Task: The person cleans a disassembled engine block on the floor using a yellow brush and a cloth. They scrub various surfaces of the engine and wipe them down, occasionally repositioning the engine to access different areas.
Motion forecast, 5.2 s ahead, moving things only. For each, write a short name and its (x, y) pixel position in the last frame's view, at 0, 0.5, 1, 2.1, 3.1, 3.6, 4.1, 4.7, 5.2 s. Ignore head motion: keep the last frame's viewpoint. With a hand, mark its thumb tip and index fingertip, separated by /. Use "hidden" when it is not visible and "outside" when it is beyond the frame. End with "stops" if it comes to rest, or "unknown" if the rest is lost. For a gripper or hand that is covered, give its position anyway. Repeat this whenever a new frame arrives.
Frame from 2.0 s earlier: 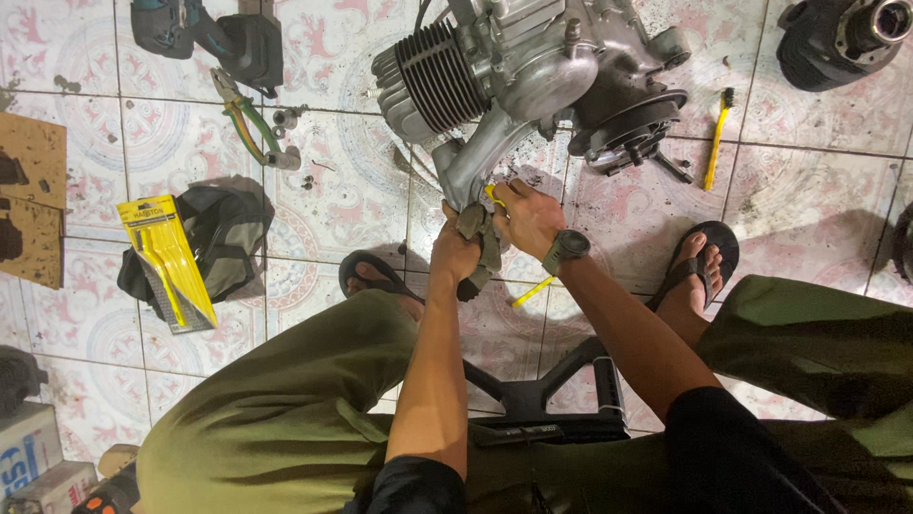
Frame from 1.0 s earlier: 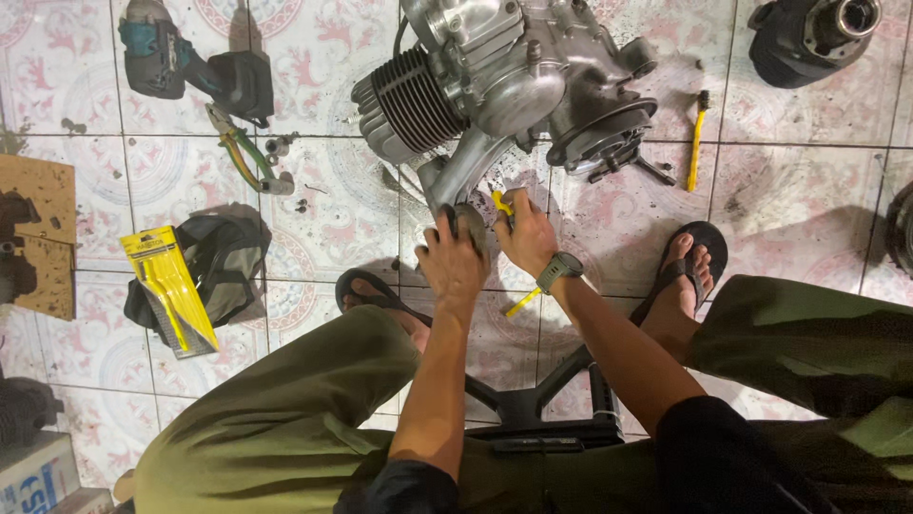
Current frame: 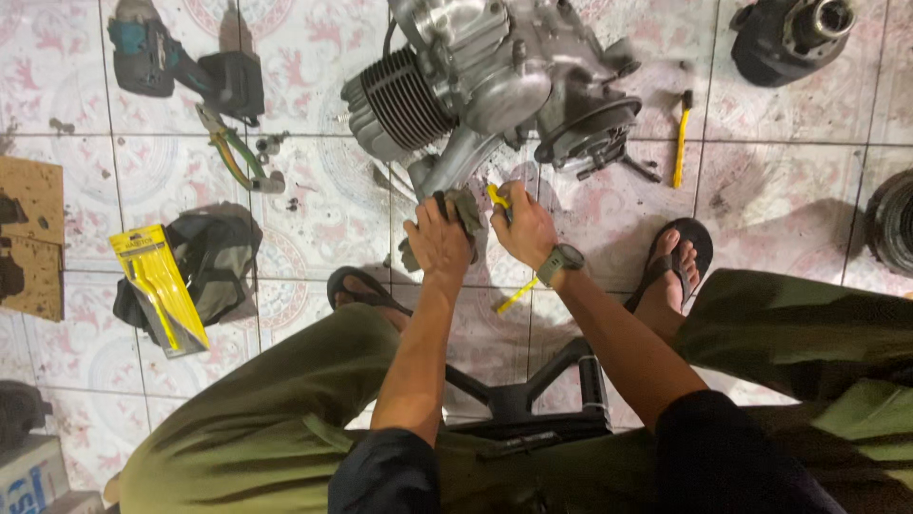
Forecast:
dirty grey-brown cloth: (456, 214) (459, 209) (446, 234) (423, 200) stops
pair of yellow brushes: (496, 197) (496, 202) (499, 206) (474, 202) (467, 200) stops
left hand: (454, 222)/(450, 217) (458, 222)/(454, 211) (458, 244)/(430, 241) (437, 229)/(418, 215) stops
right hand: (498, 214)/(502, 201) (499, 216)/(502, 203) (503, 216)/(506, 204) (471, 211)/(475, 207) (471, 208)/(472, 205) (471, 210)/(472, 208) (473, 207)/(475, 205) (473, 207)/(475, 201) (470, 215)/(471, 210)

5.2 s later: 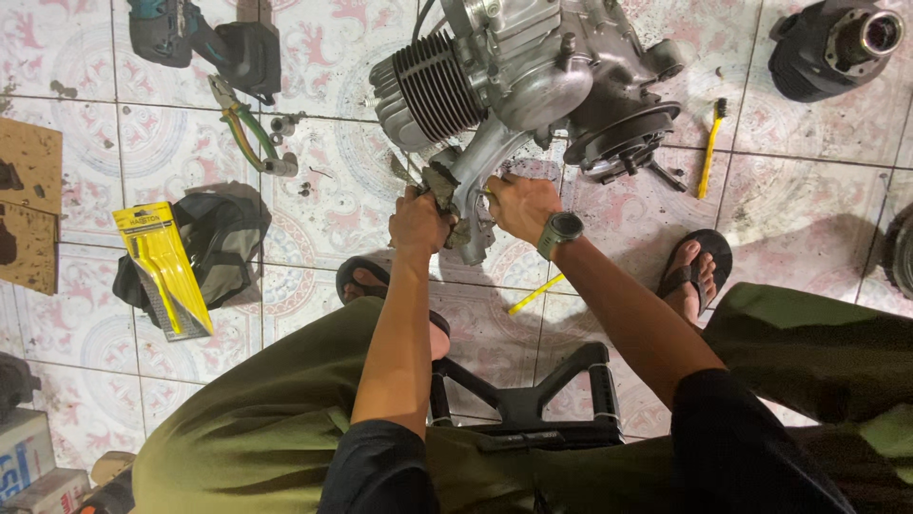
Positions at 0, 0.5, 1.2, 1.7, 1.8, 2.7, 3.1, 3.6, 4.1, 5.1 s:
dirty grey-brown cloth: (439, 188) (442, 188) (476, 201) (475, 207) (461, 233) (473, 200) (466, 222) (443, 206) stops
pair of yellow brushes: (489, 193) (489, 200) (535, 196) (538, 187) (535, 193) (531, 202) (517, 192) (507, 194) (510, 189) (539, 162)
left hand: (452, 218)/(435, 204) (456, 217)/(435, 204) (480, 221)/(469, 207) (474, 227)/(465, 226) (470, 244)/(459, 241) (475, 221)/(472, 195) (468, 239)/(454, 208) (477, 230)/(433, 211) (476, 234)/(438, 229) (478, 232)/(439, 214)
right hand: (494, 209)/(495, 203) (491, 212)/(494, 204) (529, 201)/(534, 193) (531, 193)/(535, 185) (527, 191)/(532, 183) (523, 202)/(528, 196) (517, 198)/(516, 188) (502, 199)/(503, 190) (503, 198)/(503, 191) (536, 169)/(535, 165)

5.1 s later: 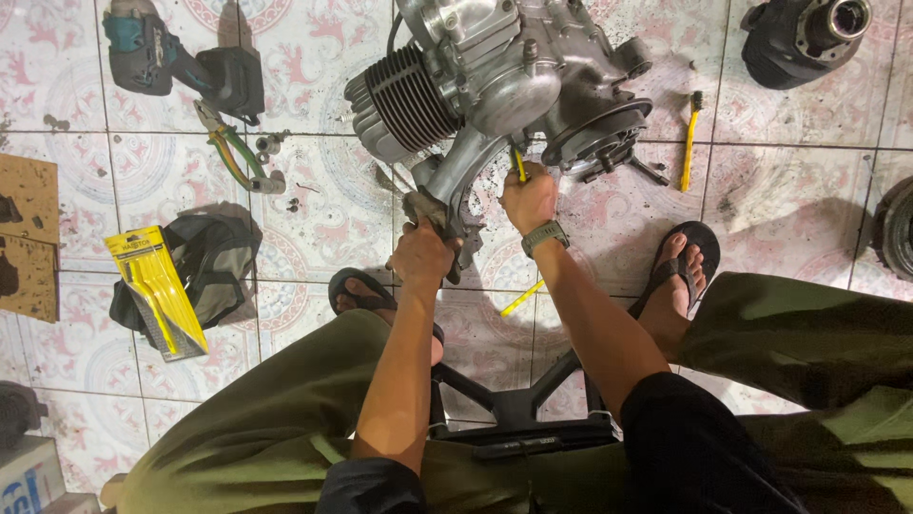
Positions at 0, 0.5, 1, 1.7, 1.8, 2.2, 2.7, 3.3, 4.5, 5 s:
dirty grey-brown cloth: (429, 216) (431, 214) (431, 207) (434, 210) (434, 209) (434, 210) (434, 208) (451, 225) (484, 201) (480, 198)
pair of yellow brushes: (519, 166) (518, 165) (518, 154) (518, 161) (520, 166) (522, 164) (517, 155) (527, 158) (541, 159) (540, 157)
left hand: (461, 239)/(423, 223) (459, 237)/(420, 210) (461, 239)/(418, 206) (461, 240)/(418, 206) (462, 240)/(418, 207) (462, 241)/(417, 205) (462, 240)/(420, 208) (475, 235)/(434, 232) (479, 218)/(484, 185) (491, 229)/(479, 186)
right hand: (517, 172)/(516, 169) (514, 173)/(514, 174) (508, 170)/(512, 172) (514, 172)/(517, 171) (517, 175)/(520, 172) (519, 170)/(521, 171) (507, 167)/(510, 173) (525, 168)/(526, 176) (538, 169)/(546, 161) (538, 168)/(542, 159)

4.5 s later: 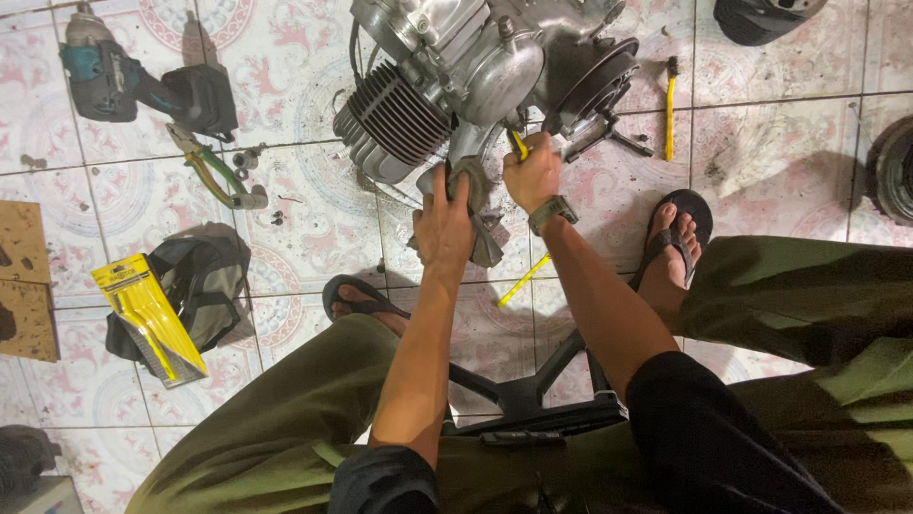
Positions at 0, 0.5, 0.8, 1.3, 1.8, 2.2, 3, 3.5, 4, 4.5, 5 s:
right hand: (518, 155)/(525, 146) (518, 154)/(520, 145) (517, 154)/(520, 145) (520, 156)/(521, 144) (528, 156)/(532, 149) (521, 156)/(525, 148) (519, 154)/(524, 149) (519, 155)/(523, 150) (517, 159)/(523, 149) (512, 171)/(515, 146) (511, 175)/(505, 146)

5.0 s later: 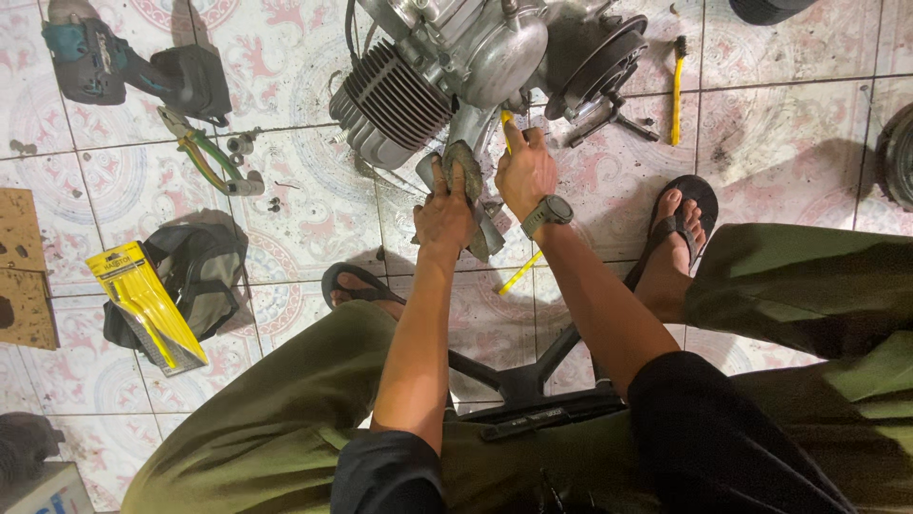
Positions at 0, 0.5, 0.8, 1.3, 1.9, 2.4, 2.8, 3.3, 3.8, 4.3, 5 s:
dirty grey-brown cloth: (464, 176) (465, 176) (462, 175) (462, 174) (457, 179) (454, 180) (455, 179) (453, 178) (454, 178) (454, 177) (464, 194)
pair of yellow brushes: (508, 127) (512, 138) (513, 141) (517, 149) (525, 141) (512, 161) (505, 178) (503, 185) (510, 165) (507, 170) (549, 168)
left hand: (468, 214)/(455, 163) (473, 211)/(456, 164) (475, 207)/(455, 162) (475, 203)/(455, 162) (475, 204)/(449, 168) (477, 211)/(452, 175) (469, 208)/(451, 183) (466, 207)/(452, 188) (467, 208)/(453, 195) (466, 208)/(450, 190) (479, 186)/(485, 153)
right hand: (510, 159)/(504, 130) (516, 155)/(506, 129) (520, 154)/(508, 135) (526, 160)/(508, 142) (534, 160)/(518, 136) (521, 169)/(507, 156) (513, 188)/(507, 177) (515, 195)/(511, 182) (520, 187)/(517, 169) (514, 192)/(511, 175) (555, 181)/(553, 168)

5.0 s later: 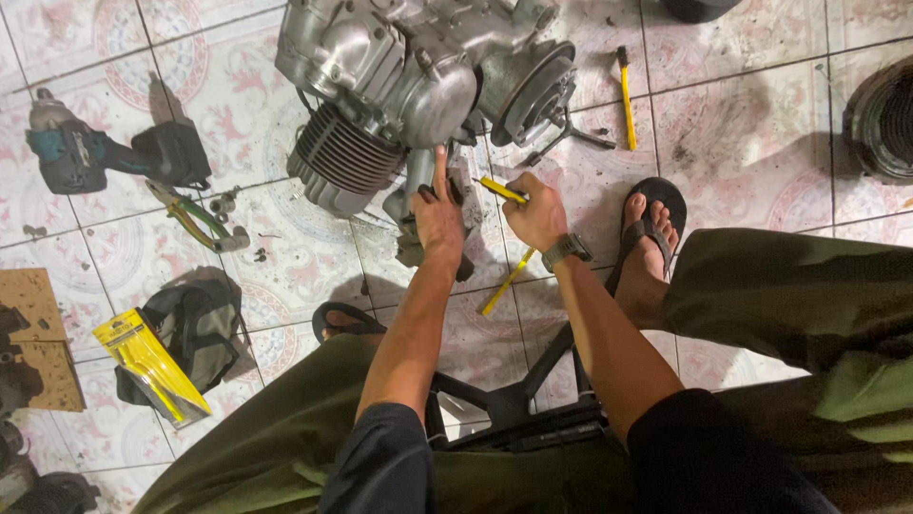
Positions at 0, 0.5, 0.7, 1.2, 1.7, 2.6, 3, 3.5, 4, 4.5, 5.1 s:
silver engine block: (428, 94) (426, 97) (426, 97) (426, 97) (426, 97) (416, 80) (407, 86) (396, 76) (408, 72) (413, 87) (419, 80)
dirty grey-brown cloth: (425, 226) (441, 252) (371, 266) (386, 253) (325, 250) (374, 212) (351, 209) (318, 179) (309, 127) (321, 84) (333, 39)
pair of yellow brushes: (502, 190) (504, 179) (506, 185) (531, 185) (509, 203) (541, 51) (536, 62) (526, 110) (506, 173) (472, 218) (436, 225)
left hand: (439, 216)/(441, 183) (450, 244)/(424, 201) (373, 251)/(361, 258) (372, 225)/(363, 230) (292, 233)/(295, 223) (341, 189)/(326, 198) (326, 181)/(321, 186) (285, 146)/(276, 143) (273, 92)/(246, 85) (284, 52)/(262, 30) (295, 3)/outside
right hand: (510, 202)/(506, 189) (516, 195)/(515, 185) (522, 195)/(518, 185) (535, 191)/(531, 179) (516, 221)/(519, 202) (542, 66)/(559, 53) (527, 78)/(543, 68) (522, 123)/(533, 118) (497, 183)/(511, 176) (469, 221)/(477, 216) (441, 230)/(453, 233)

